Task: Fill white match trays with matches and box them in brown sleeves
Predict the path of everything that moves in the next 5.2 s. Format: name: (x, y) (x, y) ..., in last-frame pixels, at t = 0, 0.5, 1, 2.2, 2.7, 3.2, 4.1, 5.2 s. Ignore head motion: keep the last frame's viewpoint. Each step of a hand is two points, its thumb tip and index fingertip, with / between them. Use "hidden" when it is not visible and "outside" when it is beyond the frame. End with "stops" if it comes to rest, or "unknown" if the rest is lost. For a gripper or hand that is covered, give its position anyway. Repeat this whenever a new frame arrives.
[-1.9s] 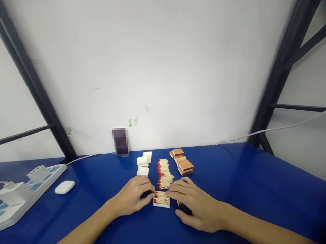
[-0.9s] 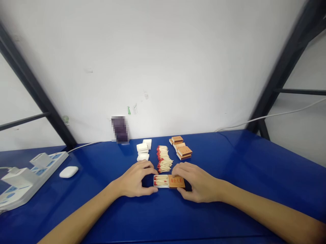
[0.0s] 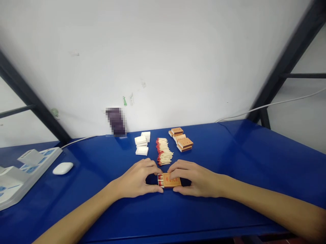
brown matchbox sleeve: (172, 180) (170, 181) (172, 180) (173, 179) (172, 179) (171, 178) (143, 174) hidden
left hand: (165, 193)/(164, 177) (166, 195)/(151, 184) (165, 190)/(149, 185) (164, 189)/(156, 179) (163, 189)/(153, 183) (161, 187)/(158, 184) (139, 176)/(147, 175) (139, 161)/(139, 160)
right hand: (176, 191)/(171, 183) (175, 190)/(170, 184) (175, 190)/(170, 184) (176, 189)/(171, 183) (180, 180)/(176, 179) (179, 185)/(172, 177) (185, 149)/(179, 142) (187, 146)/(180, 140)

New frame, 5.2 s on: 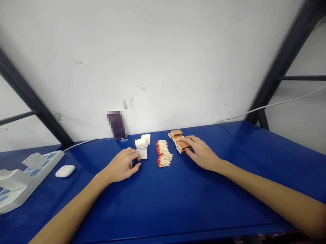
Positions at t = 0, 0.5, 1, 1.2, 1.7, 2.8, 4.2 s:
empty white match tray: (142, 154) (141, 164) (150, 177) (158, 182) (162, 182) (167, 190) (167, 190)
brown matchbox sleeve: (183, 145) (184, 144) (182, 154) (182, 158) hidden (188, 156) (188, 156)
left hand: (139, 163)/(139, 163) (142, 169)/(147, 161) (151, 191)/(152, 186) (156, 201)/(154, 197) (156, 194)/(162, 187) (151, 171)/(154, 166) (155, 178)/(163, 169)
right hand: (187, 148)/(179, 142) (187, 149)/(179, 142) (187, 158)/(176, 151) (187, 161)/(177, 154) (179, 173)/(173, 172) (177, 180)/(167, 178) (177, 177)/(166, 174)

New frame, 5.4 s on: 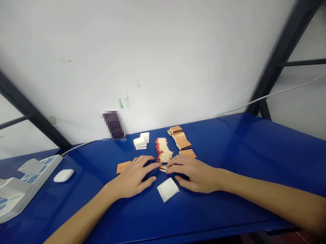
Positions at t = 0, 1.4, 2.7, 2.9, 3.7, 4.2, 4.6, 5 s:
left hand: (155, 177)/(163, 165) (156, 178)/(163, 175) (156, 177)/(163, 172) (156, 177)/(163, 172) (156, 177)/(164, 171) (156, 178)/(164, 171) (157, 183)/(156, 180) (168, 207)/(158, 192)
right hand: (178, 176)/(166, 176) (178, 176)/(165, 175) (177, 176)/(166, 174) (178, 176)/(166, 174) (177, 176)/(168, 178) (177, 175)/(169, 178) (180, 178)/(182, 183) (179, 174)/(176, 178)

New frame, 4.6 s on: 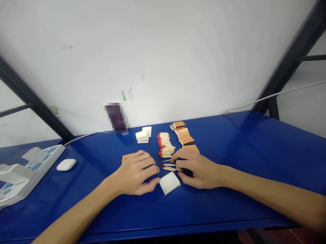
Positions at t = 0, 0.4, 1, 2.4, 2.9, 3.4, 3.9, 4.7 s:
empty white match tray: (170, 183) (171, 183) (176, 194) stops
left hand: (159, 176)/(158, 173) (168, 199)/(159, 185) (161, 191)/(159, 180) (161, 176)/(162, 169) (162, 179)/(164, 168) (159, 177)/(163, 167) stops
right hand: (182, 172)/(183, 177) (180, 168)/(178, 172) (182, 173)/(176, 175) (177, 177)/(167, 177) (178, 173)/(167, 172) (176, 171)/(168, 167) (177, 171)/(169, 168) (177, 171)/(170, 170)

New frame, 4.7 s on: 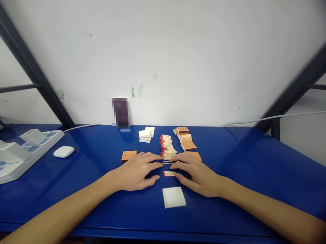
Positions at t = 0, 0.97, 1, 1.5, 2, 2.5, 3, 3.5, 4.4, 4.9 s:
right hand: (177, 174)/(170, 172) (178, 174)/(171, 173) (178, 174)/(171, 172) (178, 173)/(169, 167) stops

